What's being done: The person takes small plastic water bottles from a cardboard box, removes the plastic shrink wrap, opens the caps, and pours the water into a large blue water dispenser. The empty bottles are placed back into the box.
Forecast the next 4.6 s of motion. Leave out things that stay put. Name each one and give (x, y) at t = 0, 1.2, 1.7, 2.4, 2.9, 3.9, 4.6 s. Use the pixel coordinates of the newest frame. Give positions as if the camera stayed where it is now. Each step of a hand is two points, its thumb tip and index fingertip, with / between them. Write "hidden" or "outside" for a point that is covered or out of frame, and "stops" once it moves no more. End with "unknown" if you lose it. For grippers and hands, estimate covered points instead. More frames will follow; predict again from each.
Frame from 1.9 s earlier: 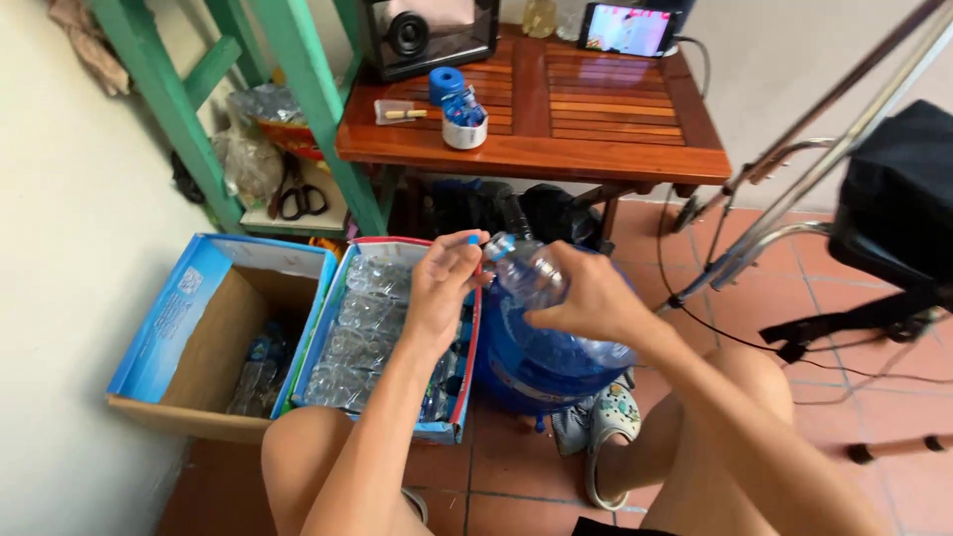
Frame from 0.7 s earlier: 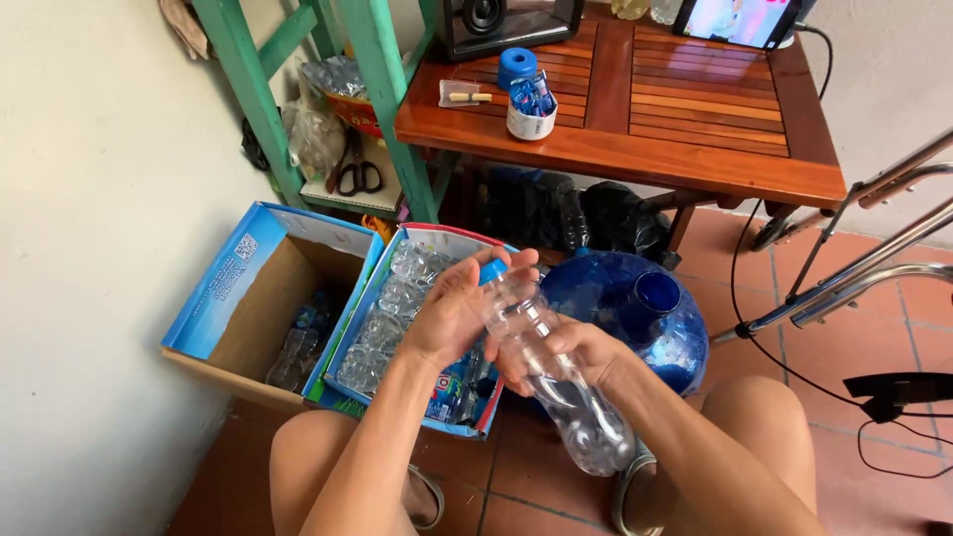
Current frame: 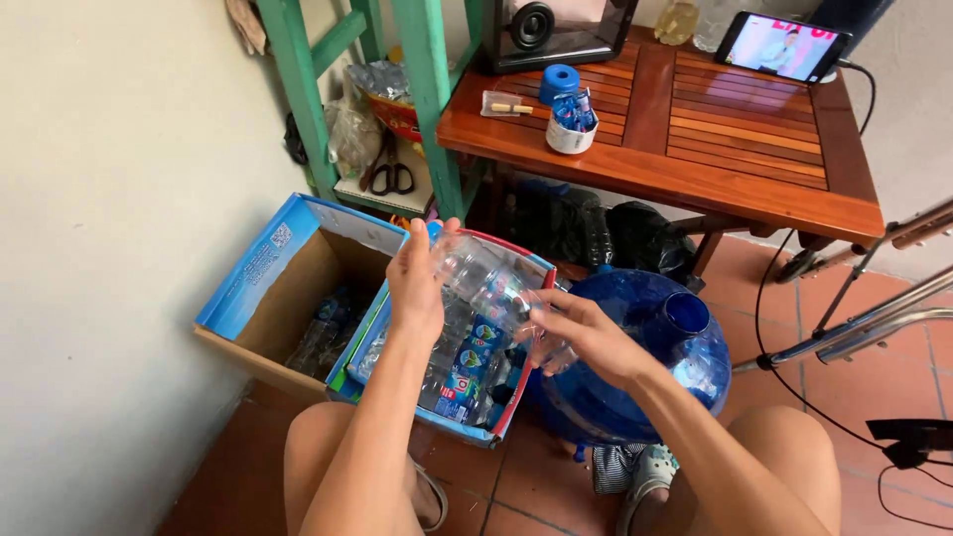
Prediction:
clear plastic bottle without label: (499, 295) (361, 257) (367, 272) (351, 282) (351, 305) hidden hidden
left hand: (419, 222)/(441, 222) (337, 370)/(332, 365) (338, 373)/(331, 379) (343, 332)/(332, 317) (322, 308)/(312, 296) (265, 309)/(251, 290) (263, 308)/(248, 297)
right hand: (533, 313)/(516, 301) (363, 284)/(357, 229) (376, 286)/(356, 252) (375, 288)/(355, 251) (373, 297)/(355, 261) (330, 309)/(320, 307) (323, 301)/(333, 297)

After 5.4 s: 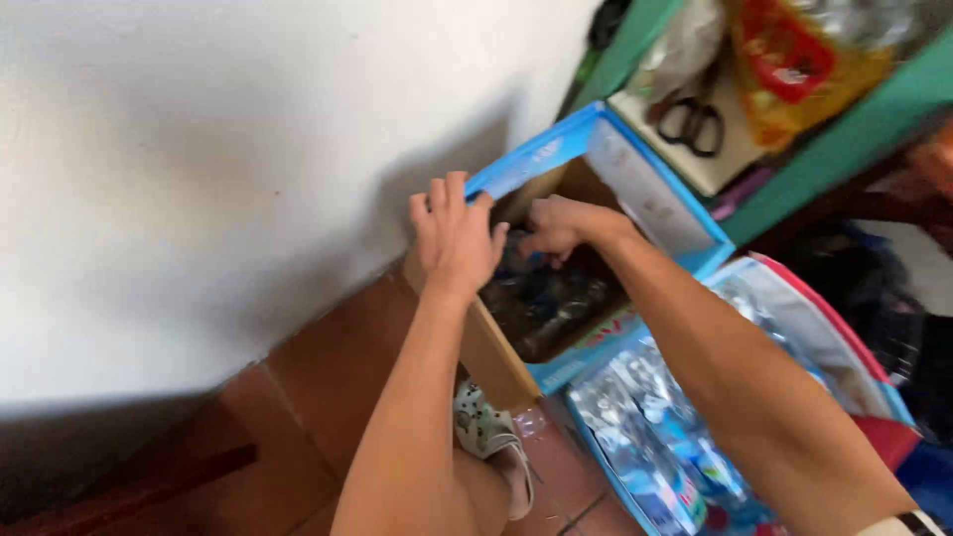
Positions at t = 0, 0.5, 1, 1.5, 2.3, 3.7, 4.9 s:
small clear water bottle with blue cap: (521, 268) outside outside outside outside (863, 451) outside
left hand: (503, 228)/(487, 210) outside/(873, 301) outside outside outside (789, 457)/(841, 402) outside
right hand: (518, 255)/(547, 253) outside outside outside outside outside outside

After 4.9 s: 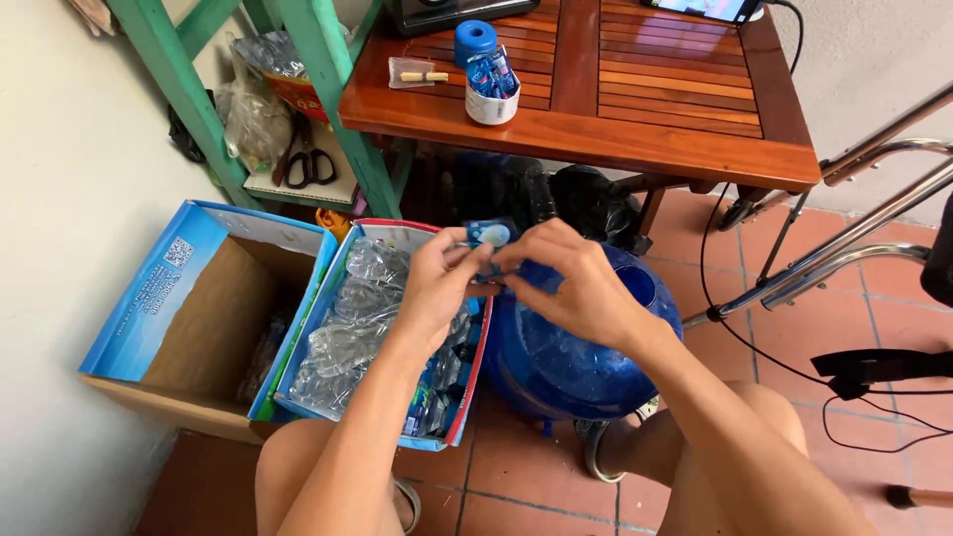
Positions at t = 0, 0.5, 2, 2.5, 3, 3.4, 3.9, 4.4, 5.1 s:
left hand: (490, 245)/(490, 235) (483, 245)/(481, 233) (494, 254)/(469, 226) (493, 255)/(472, 223) (500, 258)/(482, 231) (493, 253)/(480, 234) (493, 255)/(480, 241) (494, 258)/(488, 244) (494, 258)/(487, 250)
right hand: (510, 278)/(495, 264) (521, 257)/(521, 251) (512, 262)/(505, 243) (502, 273)/(499, 250) (504, 253)/(505, 248) (504, 255)/(499, 245) (504, 258)/(500, 243) (501, 262)/(494, 248) (501, 265)/(499, 258)

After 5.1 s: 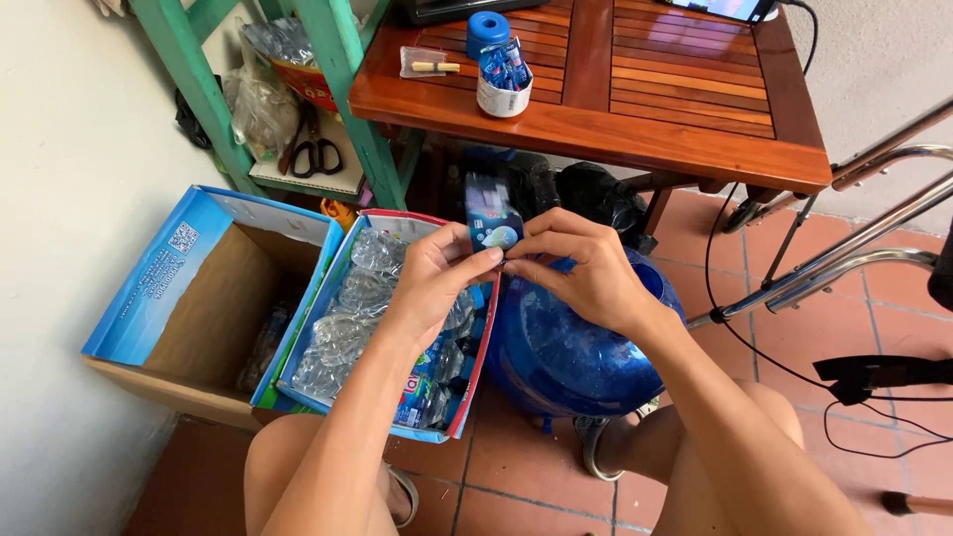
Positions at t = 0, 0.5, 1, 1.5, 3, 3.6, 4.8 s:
blue plastic shrink-wrap label: (493, 220) (486, 236) (474, 221) (462, 228) (462, 225) stops
right hand: (511, 258)/(510, 251) (511, 258)/(503, 241) (512, 250)/(514, 232) (493, 263)/(508, 215) (499, 270)/(514, 191) (504, 271)/(513, 190) (496, 267)/(535, 174)

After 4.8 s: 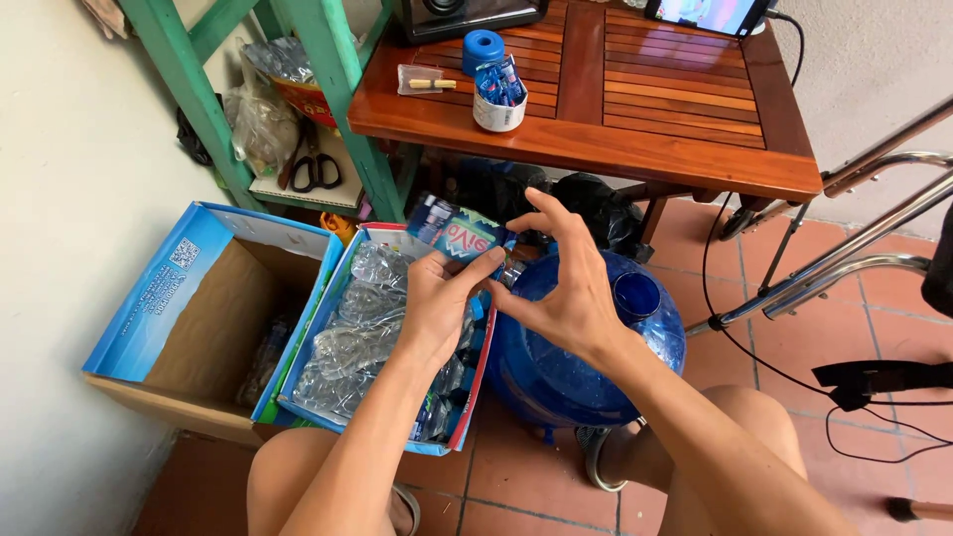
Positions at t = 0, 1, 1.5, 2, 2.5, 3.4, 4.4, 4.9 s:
blue plastic shrink-wrap label: (462, 234) (460, 234) (455, 242) (456, 240) (454, 237) (460, 216) (518, 259) (496, 243)
left hand: (499, 251)/(492, 260) (508, 248)/(502, 254) (503, 245)/(505, 257) (523, 255)/(512, 261) (509, 251)/(505, 257) (501, 250)/(494, 244) (511, 275)/(505, 261) (496, 260)/(497, 265)
right hand: (494, 279)/(530, 188) (502, 285)/(521, 196) (497, 280)/(522, 198) (505, 281)/(525, 193) (502, 275)/(503, 216) (494, 280)/(503, 233) (523, 257)/(519, 246) (520, 265)/(518, 251)

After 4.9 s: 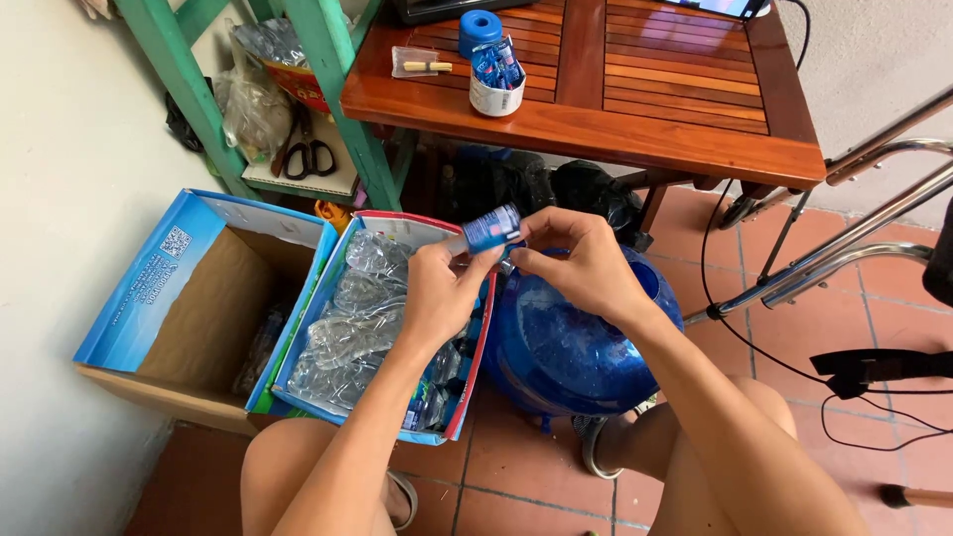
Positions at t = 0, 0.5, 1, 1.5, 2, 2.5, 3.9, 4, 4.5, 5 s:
blue plastic shrink-wrap label: (493, 231) (493, 224) (490, 211) (484, 208) (481, 215) (477, 211) (476, 225) (481, 229) (492, 236) (499, 244)
left hand: (492, 248)/(494, 254) (506, 253)/(499, 253) (508, 251)/(498, 258) (500, 243)/(494, 248) (495, 237)/(490, 251) (498, 232)/(494, 257) (506, 236)/(502, 259) (518, 241)/(504, 270) (505, 239)/(503, 238) (511, 255)/(499, 246)
right hand: (517, 254)/(515, 239) (517, 249)/(513, 239) (516, 246)/(513, 239) (513, 246)/(510, 235) (499, 261)/(507, 225) (489, 263)/(508, 205) (500, 273)/(524, 179) (503, 271)/(521, 183) (500, 274)/(521, 179) (503, 278)/(513, 181)

